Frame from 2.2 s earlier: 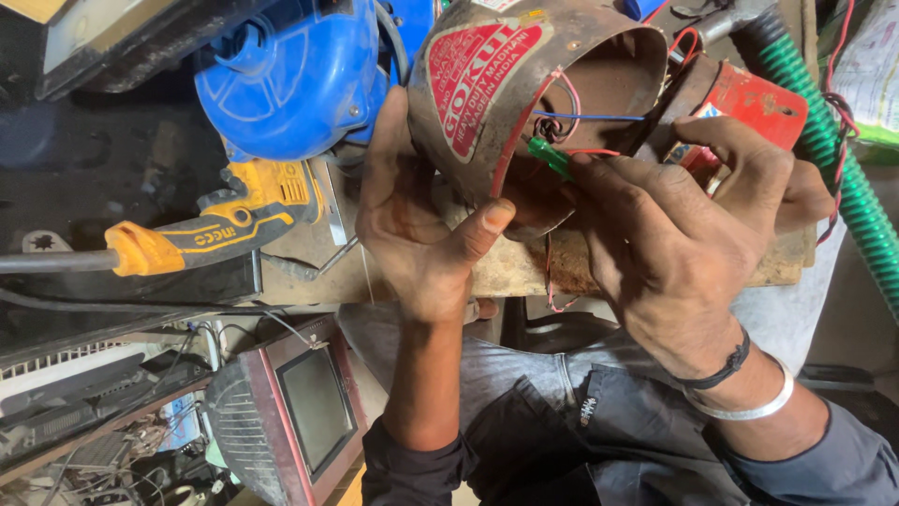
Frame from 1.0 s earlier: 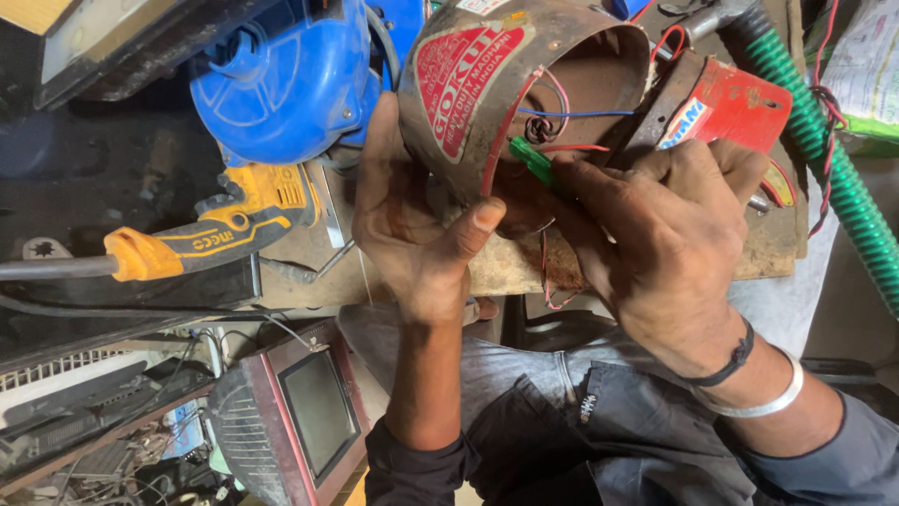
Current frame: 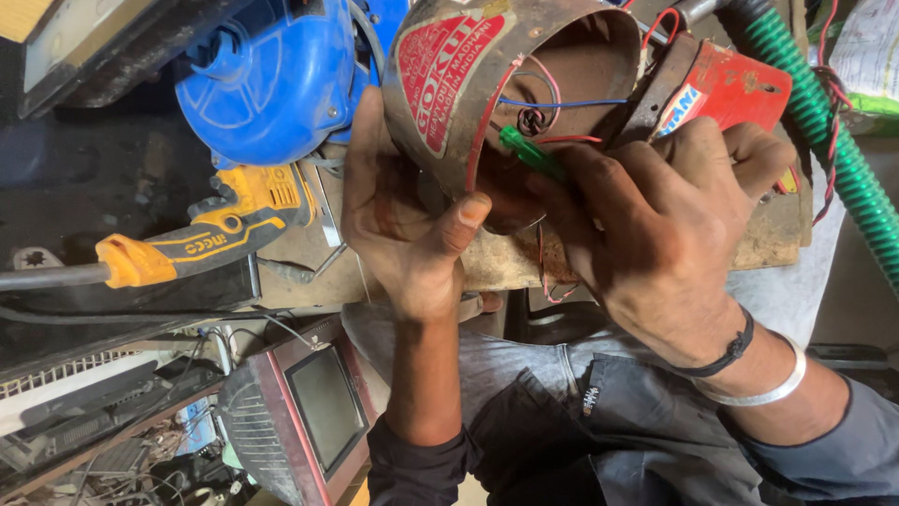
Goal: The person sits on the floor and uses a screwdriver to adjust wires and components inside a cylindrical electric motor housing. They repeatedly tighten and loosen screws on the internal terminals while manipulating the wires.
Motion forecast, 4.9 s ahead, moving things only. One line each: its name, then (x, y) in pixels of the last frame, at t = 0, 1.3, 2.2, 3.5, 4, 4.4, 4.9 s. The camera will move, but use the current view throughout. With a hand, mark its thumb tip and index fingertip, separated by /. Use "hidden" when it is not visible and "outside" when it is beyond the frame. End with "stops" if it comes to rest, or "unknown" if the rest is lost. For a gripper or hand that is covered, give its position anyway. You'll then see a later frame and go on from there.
round metal motor housing with red label: (508, 98) (479, 117) (489, 146) (497, 160) stops
green-handled screwdriver: (530, 152) hidden (567, 156) (563, 161) (564, 158) stops
thin blue wire: (565, 103) hidden (494, 167) (489, 170) (486, 174) (488, 173) (477, 169)
left hand: (481, 208)/(380, 106) (450, 194)/(375, 127) (485, 171)/(467, 152) (461, 174)/(465, 159) (495, 217)/(449, 180) (473, 191)/(467, 170) (437, 216)/(404, 176)
right hand: (549, 180)/(563, 144) (517, 93)/(501, 72) (515, 178)/(534, 148) (506, 180)/(523, 151) (500, 176)/(512, 148) stops

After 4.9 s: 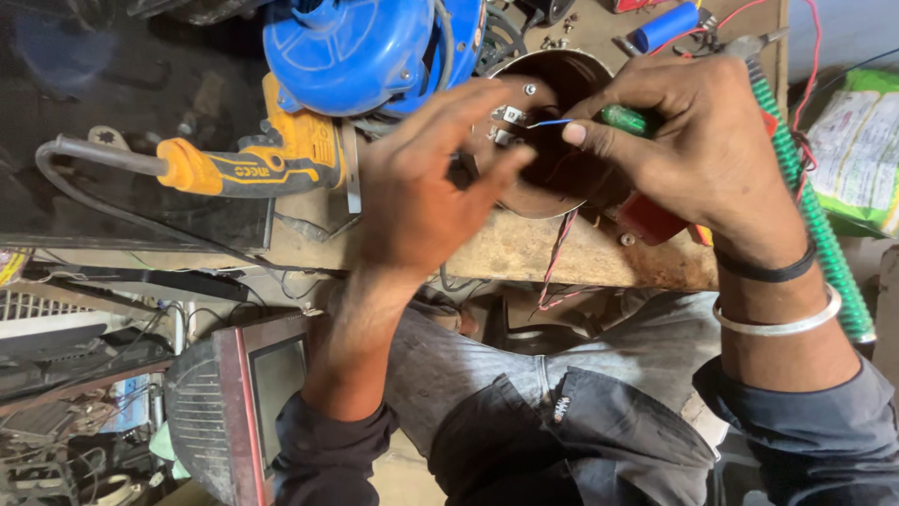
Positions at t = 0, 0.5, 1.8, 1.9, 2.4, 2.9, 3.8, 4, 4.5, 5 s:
green-handled screwdriver: (624, 119) (629, 128) (631, 132) (630, 131) (631, 129) stops
thin blue wire: (552, 122) (566, 140) (568, 141) (570, 138) (564, 134) (570, 133) (578, 120) (574, 122) stops
left hand: (523, 143)/(506, 102) (550, 160)/(552, 150) (558, 141)/(544, 132) (565, 130)/(551, 127) (529, 133)/(536, 113) (521, 137)/(542, 123) (532, 120)/(562, 84) (536, 120)/(559, 92) (533, 116)/(547, 116) (536, 127)/(544, 109)
right hand: (573, 131)/(586, 112) (577, 145)/(582, 123) (578, 146)/(590, 127) (578, 147)/(589, 126) (580, 145)/(589, 124) (584, 142)/(592, 124) (587, 134)/(597, 113) (592, 138)/(604, 120) stops

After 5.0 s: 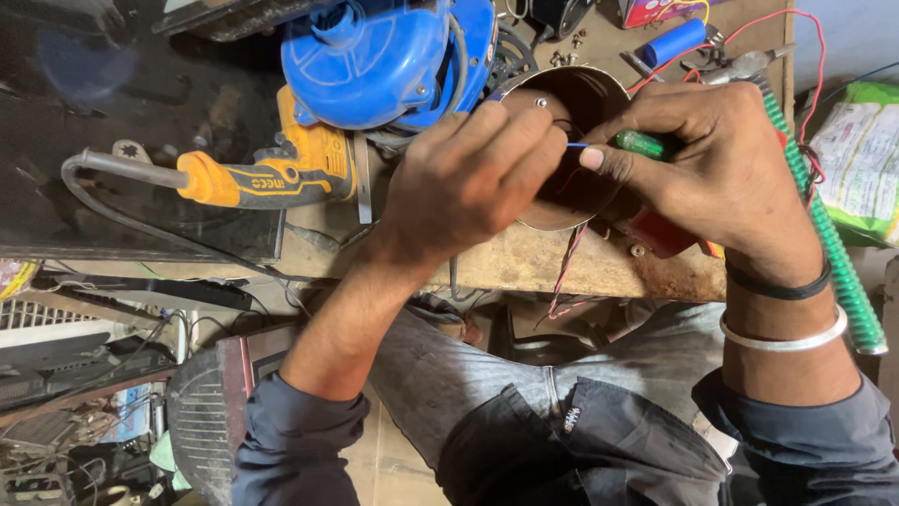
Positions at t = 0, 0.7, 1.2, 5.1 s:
left hand: (542, 147)/(550, 129) (526, 132)/(536, 180) (512, 198)/(472, 144) (583, 202)/(491, 115)

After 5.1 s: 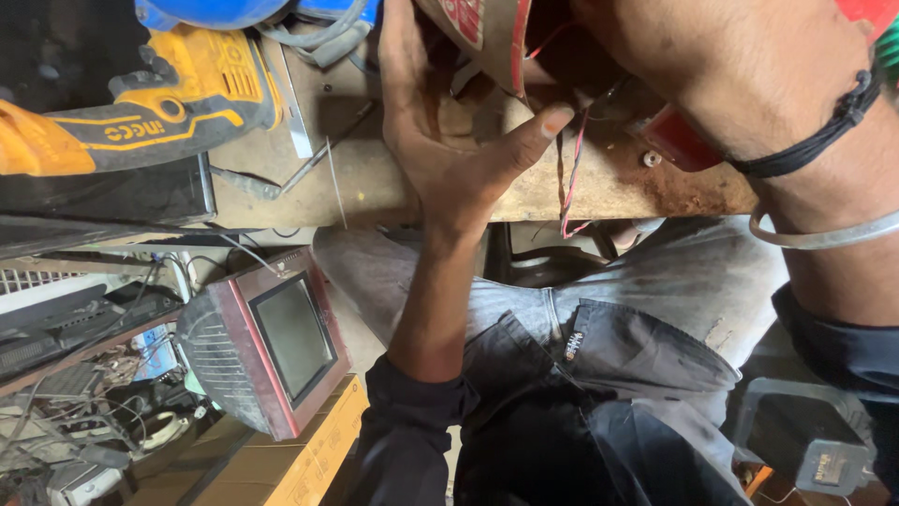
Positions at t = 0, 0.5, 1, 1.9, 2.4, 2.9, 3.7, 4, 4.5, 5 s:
round metal motor housing with red label: (527, 35) (534, 42) (541, 26) outside stops
left hand: (557, 124)/outside (557, 119)/outside (513, 78)/(416, 14) outside outside outside outside outside outside outside

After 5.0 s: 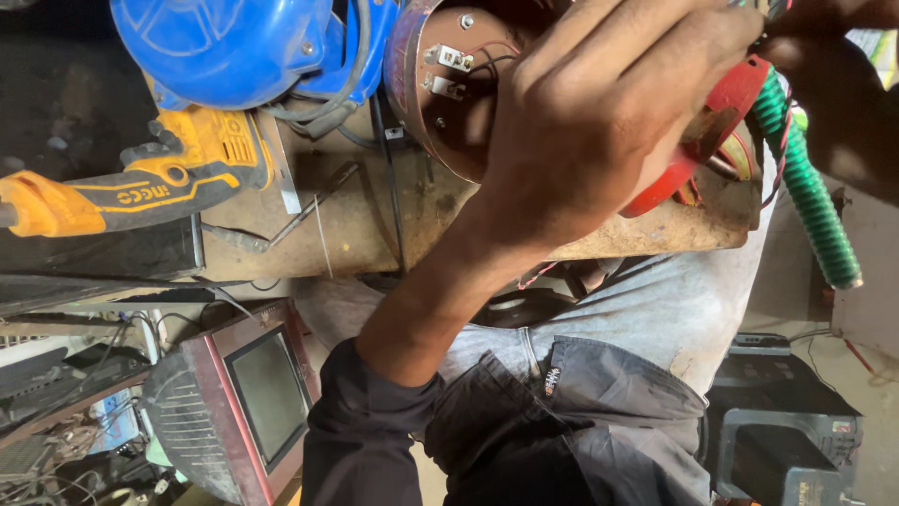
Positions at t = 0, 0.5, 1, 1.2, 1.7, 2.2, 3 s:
thin blue wire: hidden hidden hidden (757, 47) (740, 74) hidden hidden
left hand: (720, 52)/(736, 31) (720, 45)/(723, 32) (731, 53)/(740, 28) (725, 59)/(698, 70) (715, 66)/(693, 70) (726, 59)/(735, 37) (608, 67)/(609, 53)
right hand: (756, 41)/(737, 34) (793, 35)/(753, 65) (788, 50)/(769, 65) (787, 66)/(775, 82) (779, 101)/(791, 98) (781, 85)/(782, 92) (649, 89)/(660, 22)

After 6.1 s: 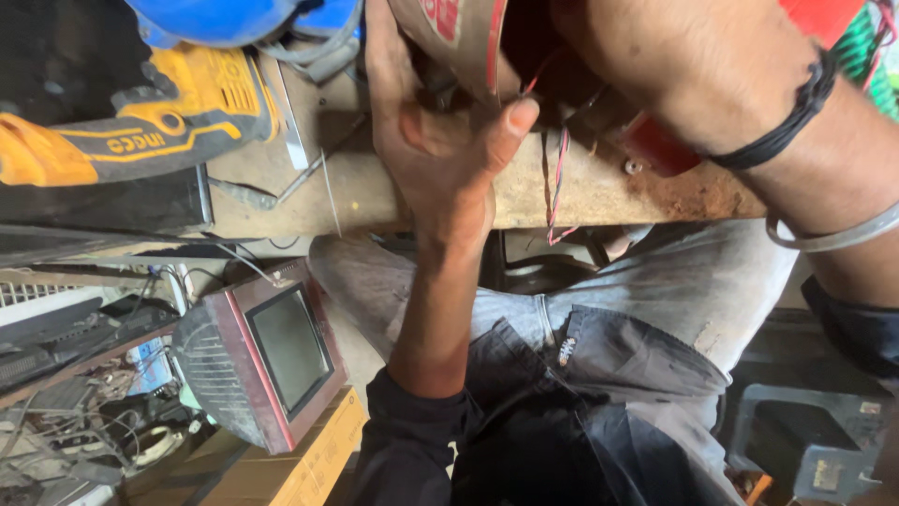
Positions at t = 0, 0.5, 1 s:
round metal motor housing with red label: (499, 39) outside outside
left hand: (530, 110)/(393, 10) (532, 115)/outside (540, 111)/outside

